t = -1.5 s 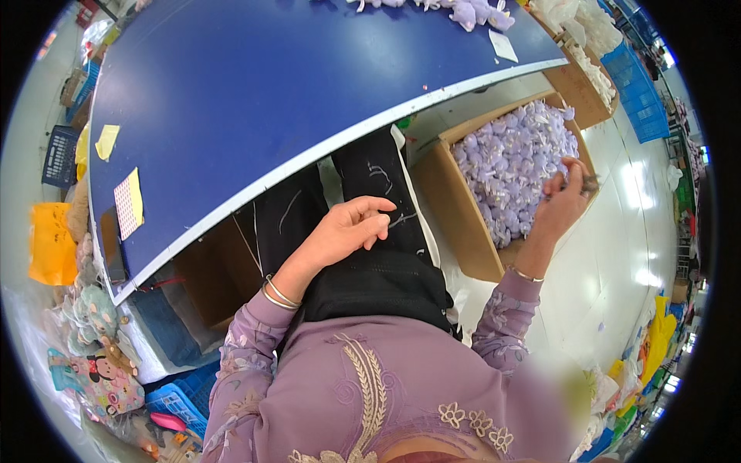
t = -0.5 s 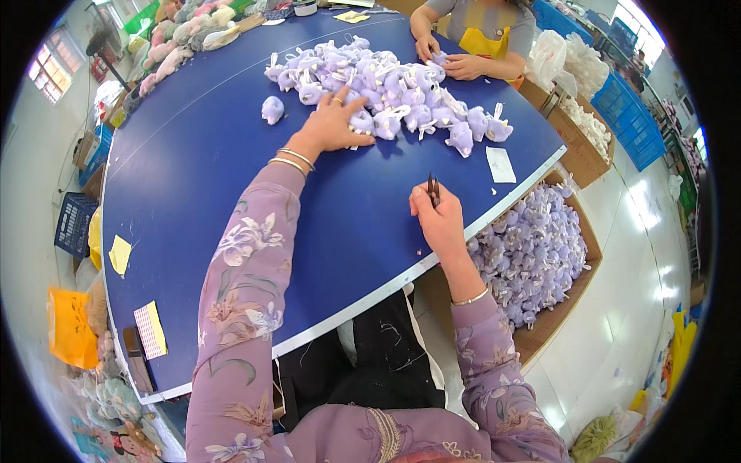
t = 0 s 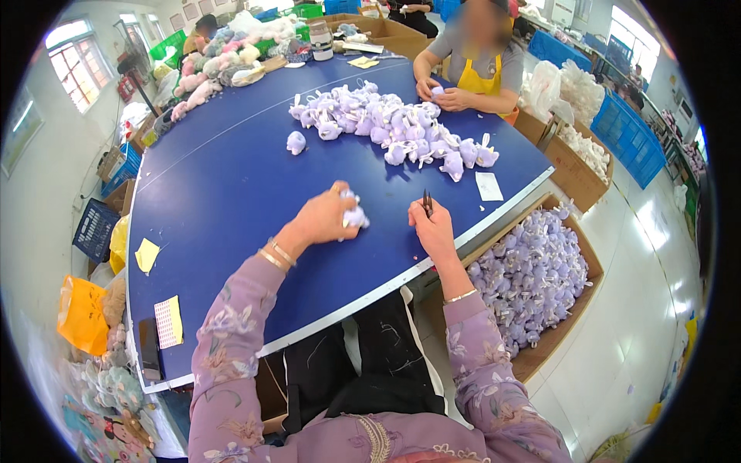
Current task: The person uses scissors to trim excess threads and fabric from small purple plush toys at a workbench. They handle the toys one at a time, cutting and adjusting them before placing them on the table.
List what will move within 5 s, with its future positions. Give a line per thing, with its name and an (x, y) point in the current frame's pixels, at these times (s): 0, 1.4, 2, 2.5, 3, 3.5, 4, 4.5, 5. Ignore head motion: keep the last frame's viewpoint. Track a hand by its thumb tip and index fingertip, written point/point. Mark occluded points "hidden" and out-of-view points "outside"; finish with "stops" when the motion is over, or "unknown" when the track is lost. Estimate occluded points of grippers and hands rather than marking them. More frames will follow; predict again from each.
thread snips with pink cord: (427, 205) (402, 354) (421, 330) (427, 333) (424, 344) (416, 354) (410, 360) (408, 353) (411, 350)
small purple plush toy: hidden (362, 352) (379, 351) (386, 350) (382, 338) (377, 362) (379, 366) (383, 370) (389, 366)
small purple plush toy: hidden (335, 346) (344, 360) (356, 357) (358, 374) (358, 383) (366, 392) (348, 370) (353, 367)
small purple plush toy: (353, 215) (349, 379) (353, 387) (361, 383) (367, 396) stops
left hand: (355, 230)/(355, 208) (327, 344)/(359, 343) (343, 363)/(370, 352) (369, 365)/(373, 347) (376, 386)/(381, 370) (377, 394)/(376, 378) (378, 403)/(381, 382) (368, 377)/(368, 358) (375, 377)/(371, 361)
right hand: (414, 203)/(412, 214) (379, 354)/(381, 350) (402, 337)/(404, 343) (409, 340)/(407, 342) (404, 348)/(402, 354) (390, 369)/(393, 349) (391, 379)/(400, 361) (391, 373)/(393, 362) (398, 365)/(396, 360)

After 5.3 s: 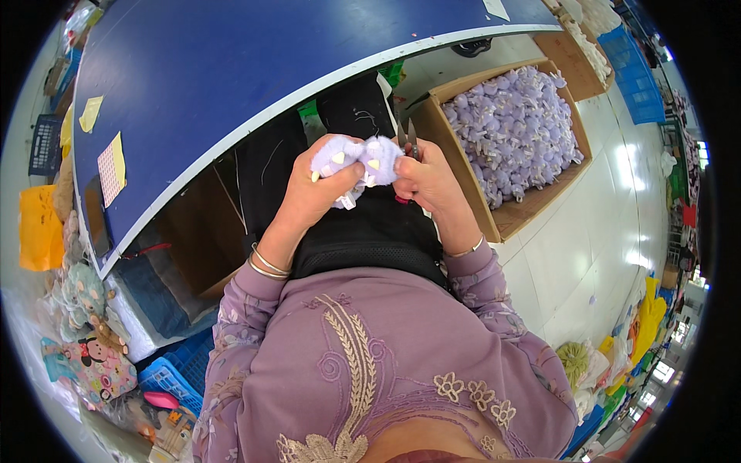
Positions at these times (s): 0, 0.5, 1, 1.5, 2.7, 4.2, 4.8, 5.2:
thread snips with pink cord: (409, 141) (411, 144) (408, 152) (405, 163) (416, 144) (404, 151) (404, 159) (405, 165)
right hand: (393, 161)/(388, 158) (396, 162)/(391, 160) (390, 170)/(390, 167) (387, 173)/(387, 154) (398, 153)/(400, 157) (381, 163)/(376, 155) (382, 174)/(392, 158) (380, 184)/(388, 165)

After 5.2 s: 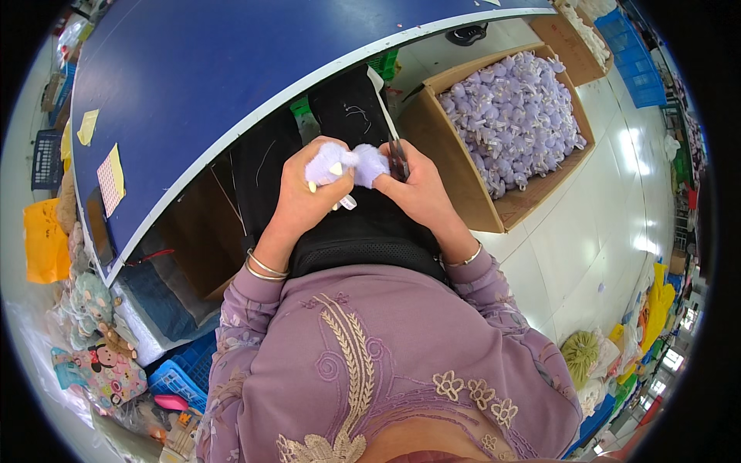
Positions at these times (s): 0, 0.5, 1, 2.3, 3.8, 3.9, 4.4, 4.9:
thread snips with pink cord: (397, 159) (401, 162) (401, 164) (392, 161) (398, 156) (399, 156) (495, 136) (396, 130)
small purple plush toy: (328, 166) (331, 172) (328, 169) (314, 147) (332, 153) (332, 152) (329, 142) (356, 160)
small purple plush toy: hidden (341, 210) (339, 210) (330, 189) (340, 196) (340, 196) (340, 183) (345, 200)
left hand: (351, 173)/(350, 157) (358, 184)/(361, 164) (353, 179)/(361, 163) (335, 154)/(340, 144) (358, 165)/(360, 151) (358, 164)/(361, 150) (334, 135)/(353, 142) (337, 127)/(377, 160)
right hand: (373, 179)/(381, 160) (380, 190)/(387, 171) (376, 192)/(386, 176) (373, 170)/(368, 170) (381, 167)/(382, 180) (382, 165)/(381, 178) (494, 119)/(473, 107) (368, 145)/(368, 144)

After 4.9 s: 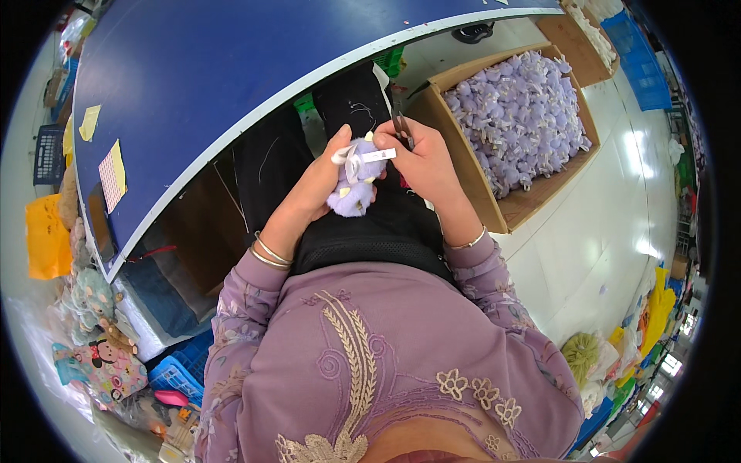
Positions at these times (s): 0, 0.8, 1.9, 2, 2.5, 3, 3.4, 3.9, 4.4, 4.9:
thread snips with pink cord: (402, 128) (412, 130) (390, 142) (393, 141) (391, 167) (399, 158) (396, 155) (404, 150) (484, 74) outside
small purple plush toy: (361, 157) (361, 140) hidden hidden hidden hidden hidden hidden hidden hidden
small purple plush toy: (350, 198) (348, 181) (358, 151) (363, 145) (360, 157) (363, 152) (369, 149) (376, 139) hidden hidden
left hand: (343, 124)/(382, 158) (353, 141)/(366, 140) (341, 134)/(364, 125) (350, 142)/(362, 127) (343, 135)/(361, 134) (346, 136)/(361, 138) (352, 144)/(362, 126) (379, 161)/(372, 119) (275, 22)/outside outside
right hand: (374, 143)/(373, 142) (394, 137)/(392, 139) (364, 158)/(365, 146) (367, 155)/(368, 146) (369, 171)/(373, 182) (375, 160)/(385, 174) (380, 152)/(390, 164) (392, 146)/(388, 154) (475, 66)/(462, 68) outside/(427, 0)

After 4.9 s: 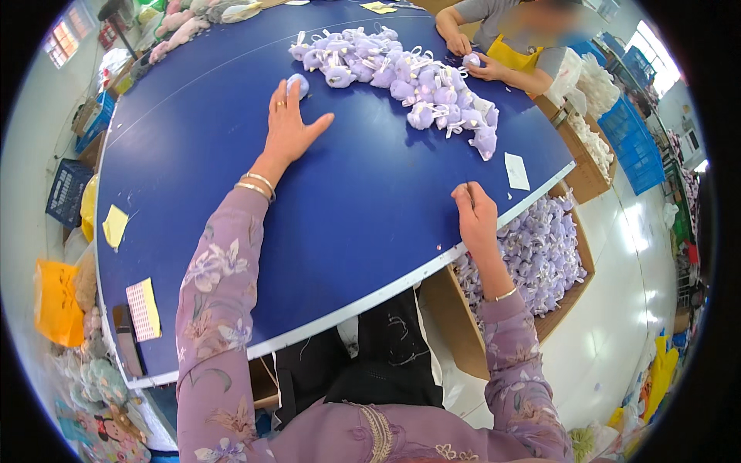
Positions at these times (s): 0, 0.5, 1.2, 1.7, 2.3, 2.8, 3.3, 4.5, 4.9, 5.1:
thread snips with pink cord: (470, 193) (475, 210) (460, 197) (459, 195) (463, 207) (458, 194) (449, 177) (442, 171) (478, 179) (484, 182)
pile of purple plush toys: (405, 76) (405, 76) (421, 88) (419, 93) (406, 108) (404, 107) (424, 110) stops
small purple plush toy: (298, 86) (298, 86) (309, 94) (317, 168) (303, 174) (294, 178) (294, 178) (330, 189) (339, 224) (345, 230)
left hand: (329, 118)/(298, 81) (334, 41)/(320, 20) (350, 65)/(350, 62) (372, 106)/(370, 83) (325, 41)/(334, 39) (355, 71)/(359, 71) (314, 119)/(324, 96) (366, 226)/(364, 205) (345, 261)/(334, 239) (339, 270)/(335, 243)
right hand: (462, 188)/(457, 195) (465, 201)/(462, 205) (453, 192)/(454, 198) (452, 191)/(453, 195) (454, 197)/(453, 201) (450, 187)/(451, 192) (445, 177)/(447, 182) (438, 171)/(440, 175) (465, 171)/(462, 182) (471, 177)/(465, 194)

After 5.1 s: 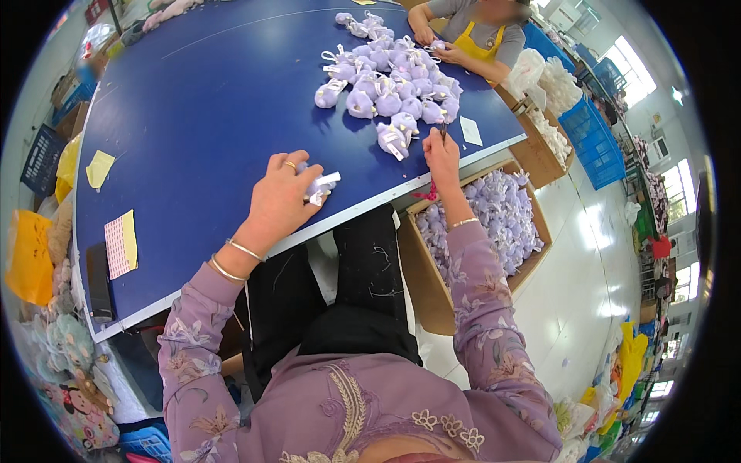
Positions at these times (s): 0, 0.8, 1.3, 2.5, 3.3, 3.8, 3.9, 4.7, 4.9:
thread snips with pink cord: (442, 135) (373, 152) (365, 158) (359, 173) (418, 156) (355, 170) (361, 169) (373, 162) (376, 160)
small purple plush toy: (315, 188) (303, 205) (302, 211) (303, 220) (299, 203) (298, 209) (297, 209) (290, 220) (290, 220)
small purple plush toy: hidden (320, 168) (321, 175) (323, 181) (327, 185) (327, 189) (328, 188) (332, 170) (335, 168)
small purple plush toy: (391, 140) (349, 159) (346, 163) hidden (526, 169) hidden hidden hidden hidden
left hand: (318, 194)/(316, 169) (299, 160)/(316, 162) (301, 168)/(319, 160) (325, 183)/(331, 175) (300, 150)/(328, 160) (311, 162)/(324, 157) (316, 168)/(326, 159) (320, 184)/(325, 152) (317, 177)/(323, 151)
right hand: (432, 130)/(427, 146) (356, 146)/(342, 140) (336, 167)/(341, 149) (329, 180)/(330, 171) (396, 155)/(389, 148) (332, 178)/(332, 175) (338, 177)/(336, 175) (349, 165)/(347, 163) (355, 165)/(355, 163)

